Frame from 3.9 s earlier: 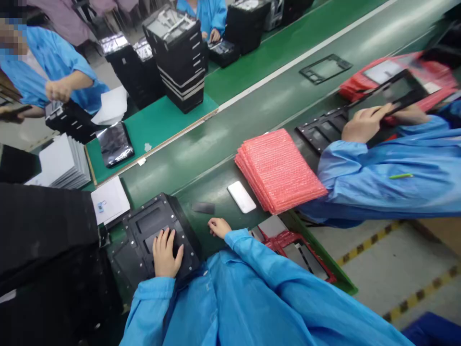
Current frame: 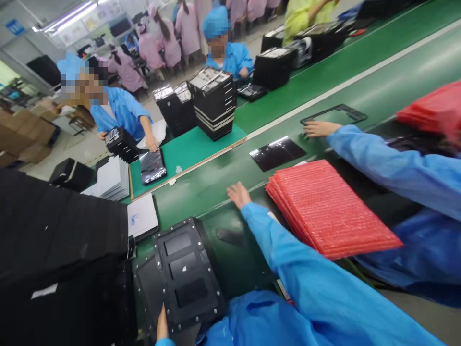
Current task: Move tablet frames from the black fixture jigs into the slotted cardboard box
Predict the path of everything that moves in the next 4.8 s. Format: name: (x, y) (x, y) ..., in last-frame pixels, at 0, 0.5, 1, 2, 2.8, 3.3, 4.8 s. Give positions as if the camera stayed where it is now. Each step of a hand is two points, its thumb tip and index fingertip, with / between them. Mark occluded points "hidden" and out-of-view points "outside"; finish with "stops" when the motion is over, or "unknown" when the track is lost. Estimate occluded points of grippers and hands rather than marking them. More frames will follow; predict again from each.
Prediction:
glossy black tablet screen: (277, 154) (268, 156) (221, 210) (171, 275) (181, 281) (176, 279) (181, 263)
black jig lid: (149, 288) (149, 288) (149, 288) (149, 288) (149, 288) (149, 288) (162, 293)
right hand: (239, 185)/(230, 187) (259, 158)/(256, 166) (245, 232)/(248, 235) (197, 300)/(213, 304) (186, 226)/(187, 217) (186, 230)/(183, 222) (172, 297)/(171, 286)

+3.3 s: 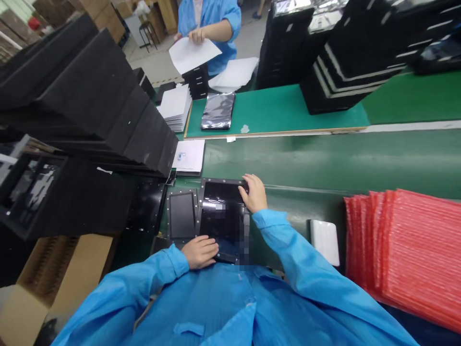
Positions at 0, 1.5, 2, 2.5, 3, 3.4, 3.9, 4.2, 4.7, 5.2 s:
glossy black tablet screen: (222, 219) (230, 210) hidden hidden hidden hidden hidden hidden hidden hidden
black jig lid: (182, 214) (199, 220) (226, 218) (232, 214) (232, 214) hidden hidden hidden hidden hidden
black jig lid with white label: (145, 204) (145, 204) (145, 204) (148, 203) (161, 219) (217, 215) (221, 218) (221, 219) (220, 220) (215, 211)
black jig base: hidden hidden hidden hidden (148, 222) (198, 218) (223, 224) (228, 224) (236, 225) (246, 225)
small flat pry tool: (267, 216) (267, 216) (267, 216) (267, 216) (267, 216) (267, 216) (267, 216) (267, 216) (249, 222) (257, 210)
left hand: (216, 258)/(222, 251) (205, 247)/(204, 230) (231, 260)/(231, 239) (140, 206)/(136, 203) (151, 217)/(152, 214) (187, 210)/(189, 199) (205, 208)/(197, 193) (206, 209)/(197, 195) (206, 209)/(195, 193) (231, 246)/(222, 206)
right hand: (238, 186)/(237, 178) (216, 229)/(209, 220) (268, 222)/(265, 221) (169, 220)/(173, 217) (163, 220)/(168, 216) (221, 227)/(234, 220) (237, 236)/(249, 218) (254, 220)/(260, 207) (253, 227)/(252, 220) (253, 216)/(252, 212)

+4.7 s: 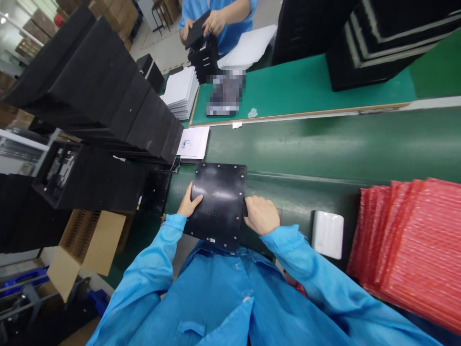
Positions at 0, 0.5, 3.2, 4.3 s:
black jig lid with white label: (218, 205) (208, 194) (181, 200) (181, 200)
small flat pry tool: (246, 208) (257, 198) hidden hidden
left hand: (202, 192)/(194, 178) (217, 226)/(213, 189) (65, 173)/(69, 172) (40, 169)/(51, 168)
right hand: (248, 212)/(248, 206) (251, 203)/(252, 199) unknown

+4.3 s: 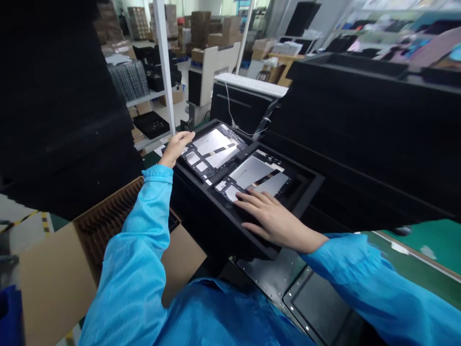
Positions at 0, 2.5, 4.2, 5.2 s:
tablet frame with silver backing: (212, 151) outside hidden hidden
tablet frame with silver backing: (254, 180) (148, 235) hidden hidden
left hand: (197, 133)/(195, 137) outside (126, 251)/(126, 252) (156, 323)/(155, 303)
right hand: (244, 219)/(233, 201) (150, 243)/(161, 245) (161, 250)/(154, 250) (241, 242)/(252, 223)

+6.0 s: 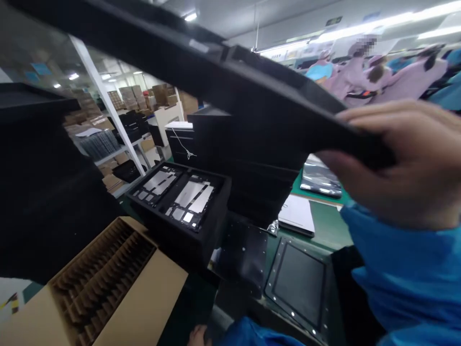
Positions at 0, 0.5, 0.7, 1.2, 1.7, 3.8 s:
black foam tray: (223, 72) (259, 108) (268, 107) hidden hidden hidden
tablet frame with silver backing: (157, 185) (157, 185) (157, 185) (162, 181) (165, 182) outside
tablet frame with silver backing: (192, 200) (192, 200) (192, 200) (195, 195) (195, 195) (115, 273)
left hand: (207, 345)/(206, 327) (212, 319)/(212, 309) (215, 298)/(215, 290) (152, 184)/(148, 183) (155, 186)/(144, 189) outside
right hand: (315, 149)/(316, 135) (298, 118)/(304, 108) unknown

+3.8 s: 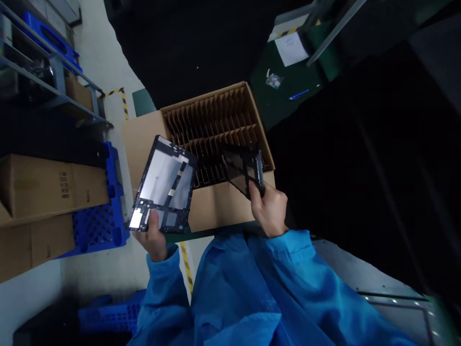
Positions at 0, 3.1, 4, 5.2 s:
left hand: (153, 208)/(148, 199) outside outside outside

